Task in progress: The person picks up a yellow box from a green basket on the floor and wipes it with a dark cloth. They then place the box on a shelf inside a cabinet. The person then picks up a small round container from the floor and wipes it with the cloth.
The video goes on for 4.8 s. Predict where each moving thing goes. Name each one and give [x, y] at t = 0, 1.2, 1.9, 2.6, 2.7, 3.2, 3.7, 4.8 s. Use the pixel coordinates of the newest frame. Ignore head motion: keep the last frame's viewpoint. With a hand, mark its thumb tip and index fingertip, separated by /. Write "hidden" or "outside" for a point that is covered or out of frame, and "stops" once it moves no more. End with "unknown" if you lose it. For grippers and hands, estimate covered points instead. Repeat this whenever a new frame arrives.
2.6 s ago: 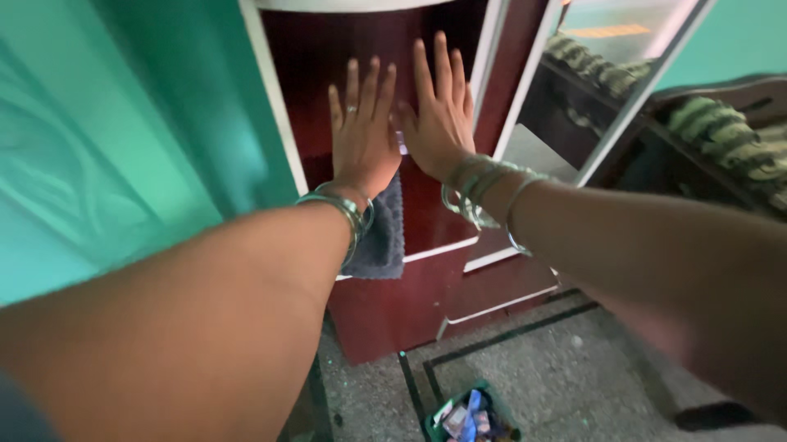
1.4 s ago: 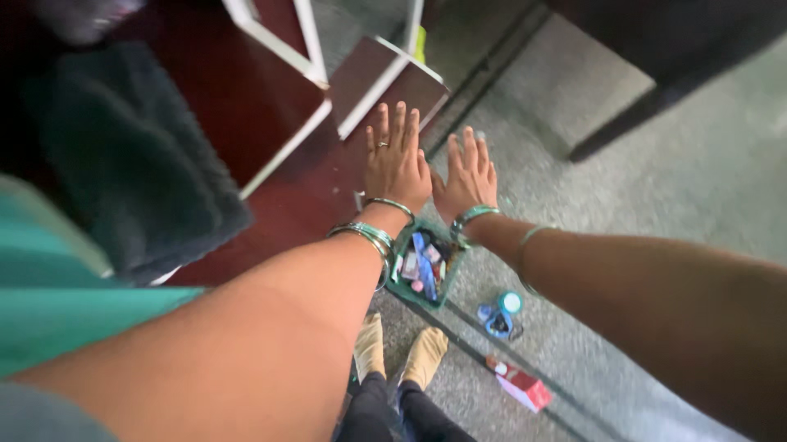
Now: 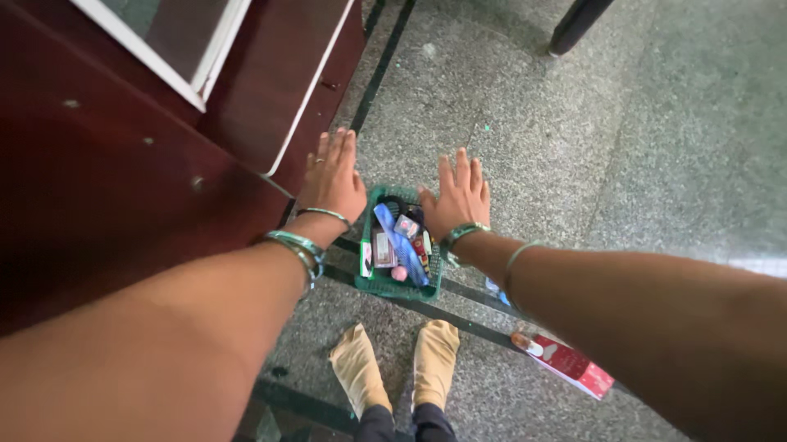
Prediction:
small round jar with teal lid: [555, 268] [555, 268] [555, 268] [555, 268] [555, 268] [572, 257] [570, 254] [511, 248]
left hand: [355, 174]/[349, 130] [420, 206]/[391, 173] [490, 248]/[476, 198] [561, 268]/[532, 229] [567, 266]/[535, 233] [590, 245]/[555, 234] [559, 222]/[528, 221] [498, 181]/[500, 186]
right hand: [421, 190]/[445, 154] [459, 239]/[483, 206] [483, 262]/[509, 240] [518, 278]/[553, 256] [530, 278]/[566, 258] [580, 244]/[590, 260] [544, 256]/[573, 240] [466, 227]/[517, 185]

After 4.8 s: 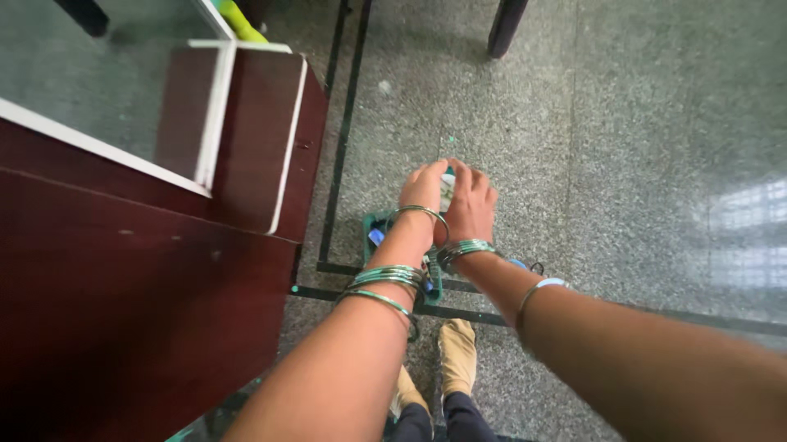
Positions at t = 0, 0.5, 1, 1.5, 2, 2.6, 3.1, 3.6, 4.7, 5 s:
small round jar with teal lid: [448, 187] [361, 99] outside hidden hidden hidden hidden hidden hidden hidden
left hand: [440, 161]/[445, 167] [358, 59]/[368, 75] outside unknown
right hand: [425, 198]/[451, 156] [350, 123]/[369, 43] outside unknown

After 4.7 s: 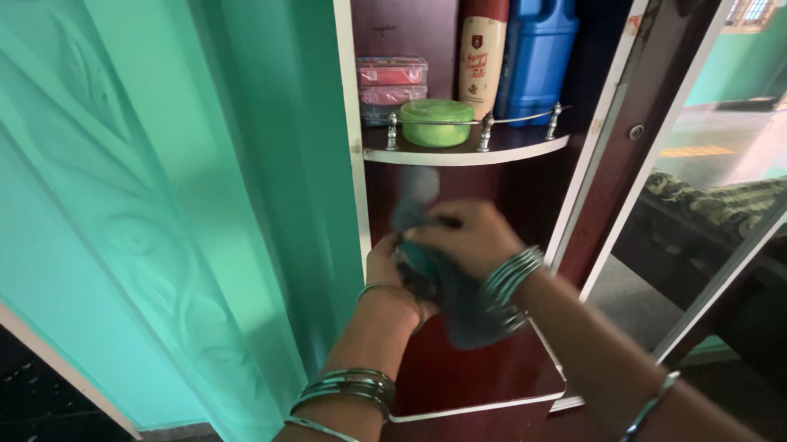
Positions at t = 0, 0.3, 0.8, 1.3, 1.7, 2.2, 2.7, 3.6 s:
small round jar with teal lid: [417, 265] [410, 261] [397, 253] [383, 244] [388, 211] hidden hidden [185, 31]
dark grey cloth: [457, 285] [411, 271] [387, 264] [399, 255] [405, 236] [361, 165] [264, 129] [191, 68]
left hand: [395, 233]/[426, 231] [375, 235]/[409, 244] [362, 221]/[393, 213] [360, 216]/[365, 202] [379, 189]/[387, 188] [324, 100]/[358, 96] [283, 116]/[317, 101] outside
right hand: [412, 238]/[417, 225] [406, 224]/[387, 220] [385, 241]/[373, 221] [401, 194]/[369, 211] [407, 167]/[376, 192] [370, 139]/[366, 110] [277, 160]/[271, 124] outside/[180, 6]

